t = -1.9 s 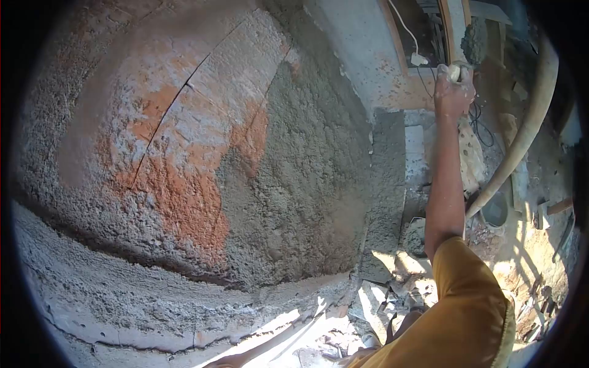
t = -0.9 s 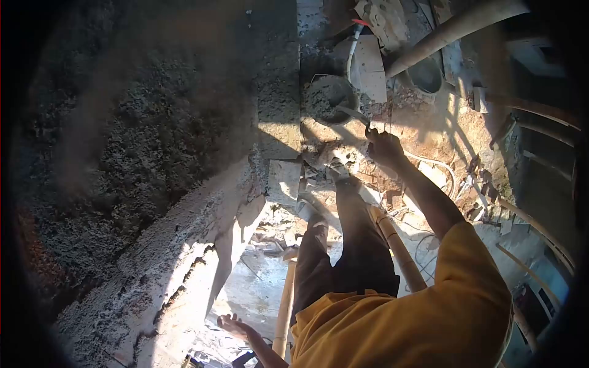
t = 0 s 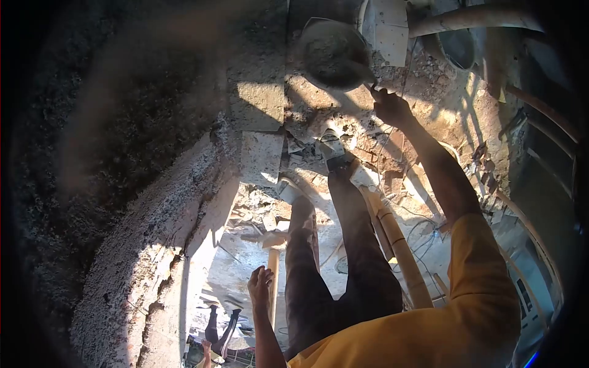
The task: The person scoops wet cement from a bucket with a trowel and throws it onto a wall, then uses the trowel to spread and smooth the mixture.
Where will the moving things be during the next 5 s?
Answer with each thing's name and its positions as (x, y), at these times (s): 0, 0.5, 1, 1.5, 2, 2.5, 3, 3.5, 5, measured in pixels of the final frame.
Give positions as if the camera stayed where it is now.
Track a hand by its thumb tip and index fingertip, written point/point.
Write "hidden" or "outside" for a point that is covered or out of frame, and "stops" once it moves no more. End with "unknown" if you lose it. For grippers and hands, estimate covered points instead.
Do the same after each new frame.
steel trowel with pale wooden handle: (364, 76) (366, 69) (360, 62) (366, 53) (314, 59) (321, 23) (366, 49) (380, 79) (353, 163)
grey cement bucket with wire handle: (334, 55) (334, 55) (334, 55) (334, 55) (334, 55) (334, 55) (334, 55) (334, 55) (340, 187)
left hand: (261, 272)/(264, 269) (270, 263)/(273, 260) (267, 256)/(271, 253) (278, 263)/(281, 261) (277, 261)/(280, 258) (278, 261)/(283, 257) (276, 250)/(282, 248) (298, 187)/(301, 185) (305, 221)/(301, 223)
right hand: (376, 97)/(380, 87) (385, 91)/(380, 81) (367, 75)/(361, 57) (408, 55)/(394, 50) (353, 68)/(348, 59) (331, 32)/(330, 30) (381, 52)/(382, 45) (407, 94)/(409, 105) (381, 204)/(381, 189)

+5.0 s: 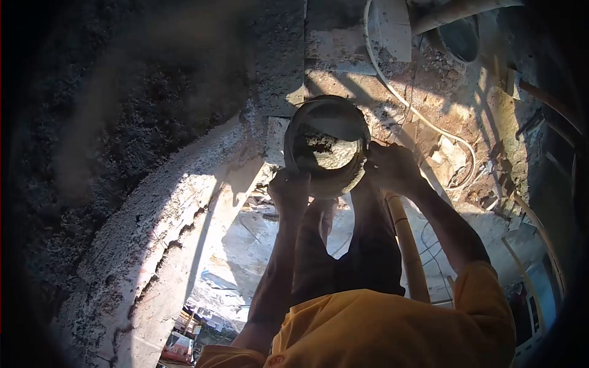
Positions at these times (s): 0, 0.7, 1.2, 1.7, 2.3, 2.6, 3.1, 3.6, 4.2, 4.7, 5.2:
steel trowel with pale wooden handle: (342, 132) (205, 323) hidden (257, 289) (294, 280) (229, 340) hidden (251, 285) (252, 293) (253, 299) hidden
grey cement bucket with wire handle: (326, 144) (222, 279) (240, 304) (249, 297) (247, 305) (243, 299) (242, 303) (240, 294) (242, 304) (232, 309) (242, 288)
left hand: (302, 173)/(300, 175) (227, 295)/(227, 286) (241, 316)/(240, 309) (250, 309)/(254, 303) (250, 317)/(248, 306) (247, 314)/(250, 304) (247, 315)/(248, 310) (249, 307)/(251, 301) (247, 316)/(244, 307) (241, 323)/(240, 311) (243, 305)/(244, 296)
right hand: (366, 166)/(367, 154) (227, 338)/(225, 326) unknown

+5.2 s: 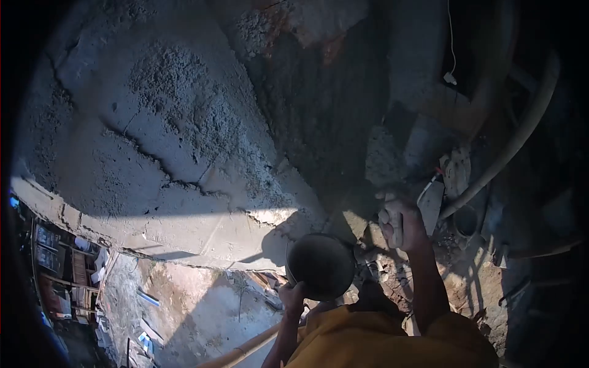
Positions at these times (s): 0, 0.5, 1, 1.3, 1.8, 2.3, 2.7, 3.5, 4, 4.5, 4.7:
steel trowel with pale wooden handle: (385, 170) (347, 74) (340, 269) (353, 274) (339, 245) (515, 136) (311, 128) (368, 258) (355, 227) (523, 85) (456, 60)
grey cement bucket with wire handle: (320, 267) (298, 285) (334, 260) (354, 249) (331, 247) (290, 281) (290, 285) (375, 236) (339, 240) (287, 277) (282, 280)
left hand: (303, 284)/(304, 282) (285, 304)/(286, 301) (316, 274)/(314, 272) (335, 264)/(332, 261) (313, 263)/(314, 259) (274, 299)/(275, 295) (277, 306)/(278, 304) (351, 248)/(350, 244) (323, 255)/(324, 252) (275, 299)/(277, 299) (265, 303)/(271, 301)
right hand: (390, 202)/(382, 197) (346, 99)/(355, 98) (348, 276)/(351, 274) (354, 276)/(356, 279) (349, 263)/(349, 267) (464, 116)/(460, 123) (330, 154)/(332, 146) (372, 259)/(376, 267) (369, 241)/(362, 249) (472, 59)/(476, 67) (420, 41)/(425, 54)

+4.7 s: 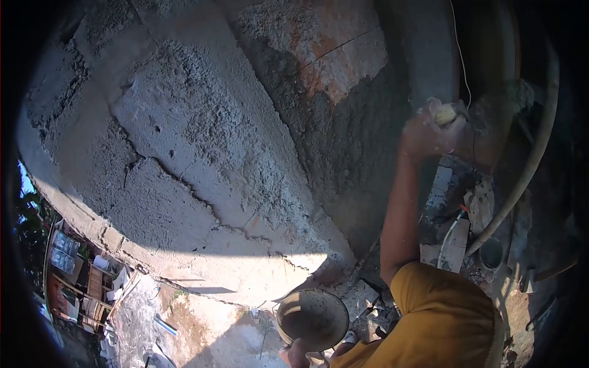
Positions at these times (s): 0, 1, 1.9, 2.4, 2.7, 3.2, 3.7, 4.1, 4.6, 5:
steel trowel with pale wooden handle: (465, 110) (398, 295) (472, 152) (352, 207) (368, 293) (415, 272) (412, 281) (407, 248) (506, 107) (375, 275)
grey cement bucket with wire handle: (312, 319) (397, 276) (343, 296) (315, 318) (354, 298) (404, 264) (423, 261) (389, 261) (328, 305) (344, 295)
left hand: (293, 341)/(299, 339) (375, 284)/(376, 272) (324, 314)/(327, 312) (300, 336)/(304, 336) (335, 310)/(334, 311) (385, 268)/(386, 256) (396, 270)/(400, 265) (371, 277)/(372, 272) (313, 322)/(318, 323) (328, 302)/(326, 304)
right hand: (435, 98)/(439, 109) (400, 296)/(404, 302) (459, 182)/(457, 172) (361, 233)/(363, 224) (381, 304)/(385, 301) (413, 285)/(417, 280) (421, 278)/(417, 287) (417, 263)/(411, 268) (473, 108)/(481, 112) (374, 291)/(377, 285)

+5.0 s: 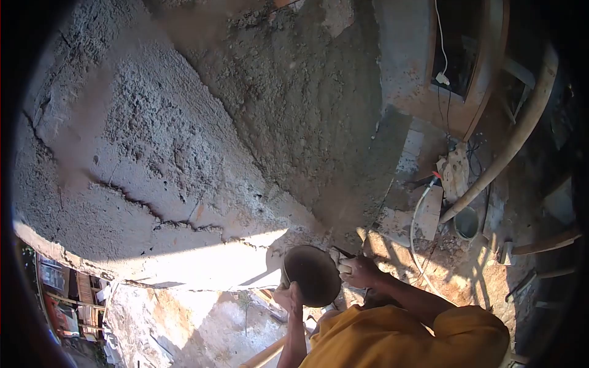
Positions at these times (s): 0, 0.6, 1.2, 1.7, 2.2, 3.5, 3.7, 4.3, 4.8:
steel trowel with pale wooden handle: (341, 255) (368, 251) (385, 243) (360, 255) (424, 167) (354, 266) (398, 264) (367, 239) (389, 214)
grey cement bucket with wire handle: (310, 275) (368, 233) (375, 239) (368, 240) (328, 254) (363, 244) (363, 235) (370, 219) (377, 211)
left hand: (294, 284)/(294, 285) (352, 230)/(353, 222) (366, 234)/(365, 231) (335, 248)/(336, 247) (304, 262)/(304, 257) (339, 233)/(341, 227) (336, 226)/(338, 221) (349, 214)/(350, 206) (358, 208)/(363, 191)
right hand: (340, 273)/(343, 265) (373, 268)/(376, 259) (391, 252)/(395, 254) (374, 271)/(366, 278) (429, 202)/(419, 193) (368, 281)/(373, 269) (395, 286)/(401, 264) (378, 257)/(382, 250) (397, 228)/(403, 224)

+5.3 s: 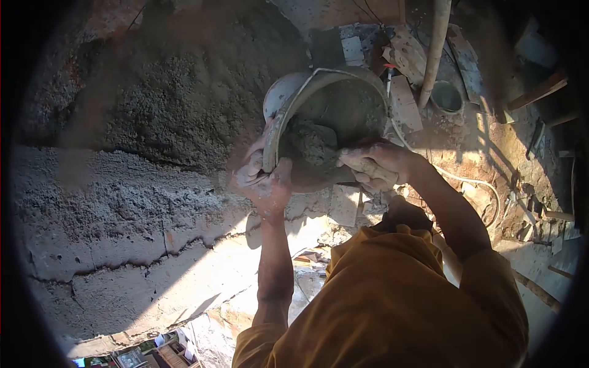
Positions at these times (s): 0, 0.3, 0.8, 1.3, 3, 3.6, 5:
steel trowel with pale wooden handle: (322, 150) (307, 139) outside (282, 154) hidden hidden (424, 223)
grey cement bucket with wire handle: (327, 127) (312, 135) (309, 273) (335, 307) (343, 316) stops
pale bucket of wet cement: hidden hidden hidden hidden hidden (320, 350) (398, 306)
left hand: (280, 156)/(278, 145) (287, 165)/(288, 165) (292, 296)/(291, 292) (314, 335)/(322, 335) (231, 367)/(223, 358) (314, 299)/(307, 289) (403, 313)/(405, 312)
right hand: (345, 150)/(342, 166) (337, 148)/(326, 160) outside (302, 171)/(302, 165) (417, 241)/(417, 232) (413, 227)/(413, 222) (434, 236)/(435, 229)

